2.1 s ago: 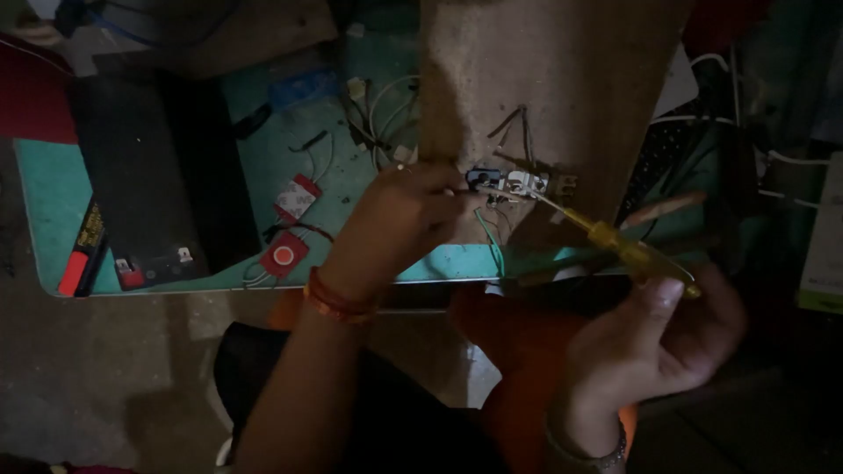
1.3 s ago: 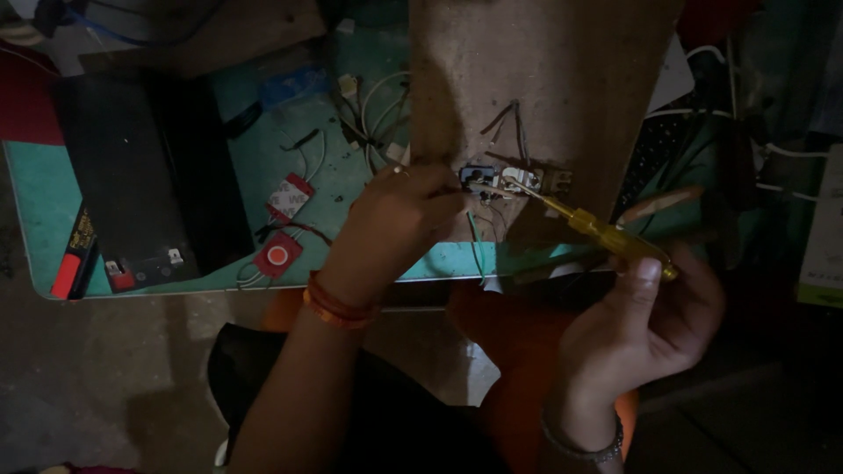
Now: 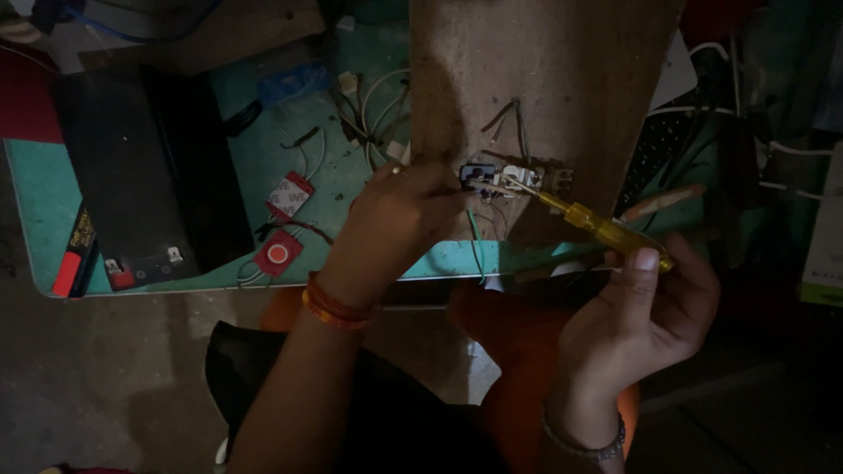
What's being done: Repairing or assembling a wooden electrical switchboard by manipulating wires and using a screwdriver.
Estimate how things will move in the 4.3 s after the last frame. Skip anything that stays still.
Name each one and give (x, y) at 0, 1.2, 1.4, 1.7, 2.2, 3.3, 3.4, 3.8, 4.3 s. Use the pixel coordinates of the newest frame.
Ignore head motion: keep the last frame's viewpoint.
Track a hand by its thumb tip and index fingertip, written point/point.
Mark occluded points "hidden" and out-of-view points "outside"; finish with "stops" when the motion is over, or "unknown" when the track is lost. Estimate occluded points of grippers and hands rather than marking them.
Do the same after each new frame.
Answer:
yellow screwdriver: (587, 221) (585, 218) (584, 219) (583, 219) (584, 219) (592, 258) (598, 281) hidden hidden
short green wire: (476, 245) (476, 245) (476, 245) (476, 245) (476, 245) (476, 245) (476, 245) (475, 242) (494, 276)
left hand: (452, 217)/(460, 210) (453, 208)/(461, 198) (453, 211)/(470, 199) (455, 212)/(471, 202) (462, 215)/(453, 208) (336, 193)/(335, 177) (337, 192)/(338, 174) (415, 163)/(369, 98) (422, 162)/(389, 107)
right hand: (653, 252)/(667, 244) (650, 250)/(663, 245) (650, 250)/(664, 242) (649, 251)/(668, 239) (653, 250)/(670, 237) (675, 251)/(679, 211) (673, 264)/(670, 230) (475, 252)/(490, 245) (504, 291)/(494, 283)

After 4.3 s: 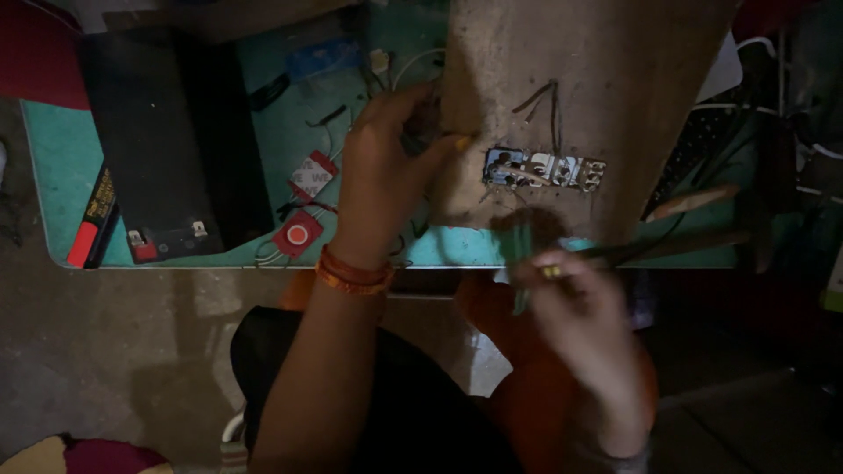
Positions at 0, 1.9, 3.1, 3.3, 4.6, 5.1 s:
short beige wire: (520, 174) (520, 174) (520, 174) (520, 174) (520, 174) (518, 193)
left hand: (460, 143)/(431, 84) (440, 120)/(433, 84) (442, 107)/(443, 82) (445, 105)/(445, 81) (495, 126)/(458, 50) (483, 122)/(442, 44)
right hand: (529, 282)/(519, 273) (817, 173)/(814, 164) outside outside (586, 221)/(597, 228) (504, 207)/(544, 193)

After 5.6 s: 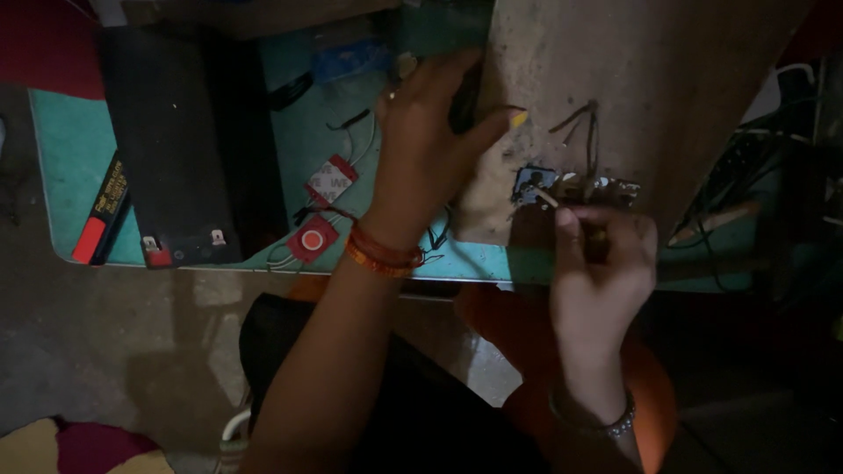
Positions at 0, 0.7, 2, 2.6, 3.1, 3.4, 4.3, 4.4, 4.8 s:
short beige wire: (547, 199) (548, 202) (547, 205) (557, 192) (546, 203) (552, 190) (562, 193) stops
left hand: (511, 119)/(479, 50) (510, 123)/(482, 57) (538, 160)/(493, 41) (539, 162)/(492, 46) (536, 158)/(489, 50) (535, 158)/(488, 47) (535, 160)/(487, 55) stops
right hand: (565, 215)/(578, 214) (568, 216)/(582, 220) (549, 216)/(561, 214) (574, 190)/(576, 184) (558, 215)/(567, 209) (569, 188)/(568, 179) (523, 231)/(530, 232) (520, 222)/(528, 221) (517, 220)/(524, 216)

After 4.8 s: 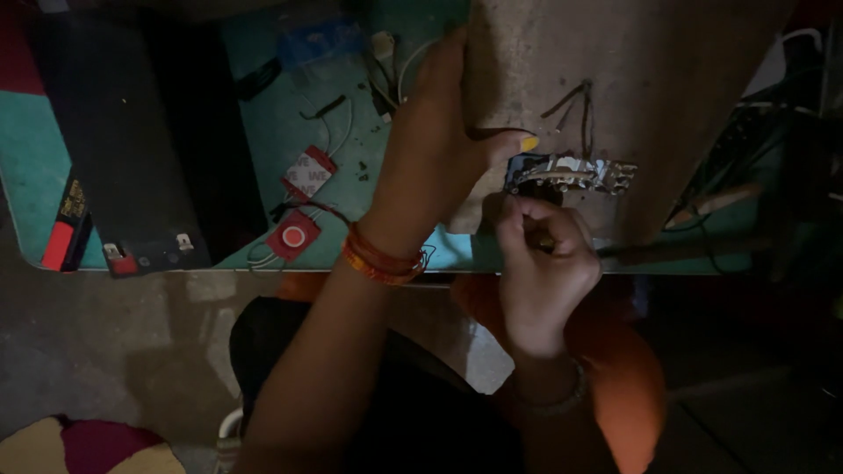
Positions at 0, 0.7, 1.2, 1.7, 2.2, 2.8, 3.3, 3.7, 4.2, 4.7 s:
short beige wire: (557, 174) (550, 180) (546, 189) (540, 185) (540, 178) (540, 190) (540, 189) (536, 183) (545, 190) (545, 187)
left hand: (526, 141)/(473, 24) (527, 144)/(473, 23) (526, 141)/(468, 25) (527, 145)/(470, 29) (526, 147)/(472, 31) (528, 144)/(470, 41) stops
right hand: (510, 207)/(518, 203) (552, 190)/(575, 165) (570, 194)/(566, 194) (542, 187)/(549, 179) (546, 178)/(551, 170) (544, 201)/(549, 185) (542, 195)/(546, 184) (536, 191)/(542, 174) (551, 199)/(559, 186) (562, 190)/(562, 187)

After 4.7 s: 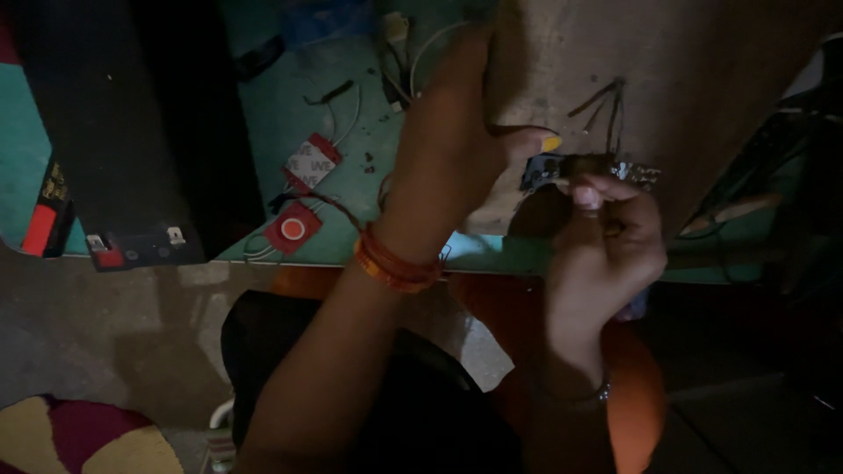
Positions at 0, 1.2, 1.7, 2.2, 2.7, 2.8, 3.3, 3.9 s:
yellow screwdriver: hidden hidden (741, 333) (647, 369) (585, 322) (605, 302) (590, 259) (606, 237)
short beige wire: (561, 183) (572, 168) stops
left hand: (548, 139)/(497, 25) (553, 130)/(511, 17) (556, 126)/(522, 13) (551, 131)/(505, 18) (543, 129)/(487, 7) (545, 130)/(490, 3) (541, 131)/(491, 3) (544, 134)/(500, 4)
right hand: (583, 188)/(583, 184) (755, 257)/(759, 253) (785, 265)/(800, 250) (744, 299)/(684, 300) (603, 302)/(619, 316) (602, 290)/(628, 305) (566, 257)/(581, 235) (574, 233)/(599, 213)

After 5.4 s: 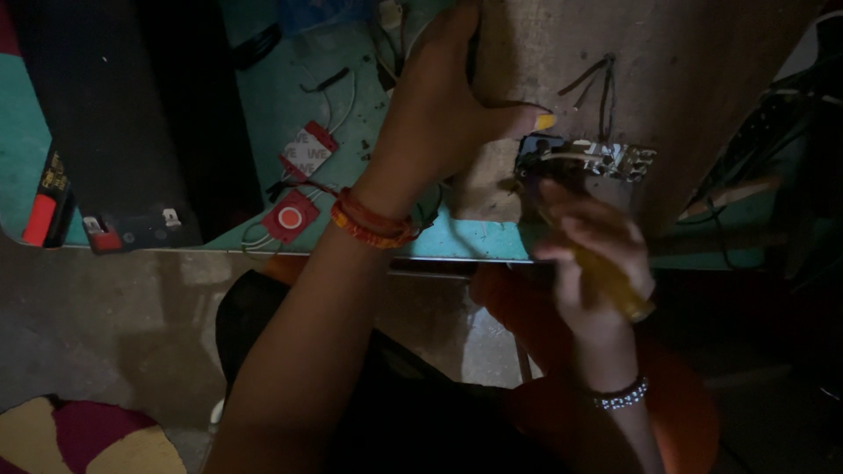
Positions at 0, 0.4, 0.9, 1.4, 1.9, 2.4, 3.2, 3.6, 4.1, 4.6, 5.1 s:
yellow screwdriver: (587, 259) (642, 252) (596, 252) (590, 250) (586, 253) (600, 239) (597, 249) (591, 252) (594, 254) (576, 179) (572, 192)
left hand: (539, 119)/outside (542, 120)/outside (547, 122)/outside (544, 128)/outside (544, 127)/outside (544, 122)/outside (544, 126)/(511, 0) (542, 127)/(512, 7) (542, 127)/(515, 3) (536, 125)/outside (541, 126)/(510, 11)
right hand: (557, 245)/(578, 224) (588, 237)/(597, 220) (565, 239)/(587, 220) (559, 239)/(579, 218) (556, 240)/(573, 220) (564, 231)/(577, 216) (565, 234)/(588, 221) (560, 236)/(585, 220) (566, 243)/(592, 223) (585, 179)/(590, 155) (587, 200)/(582, 176)

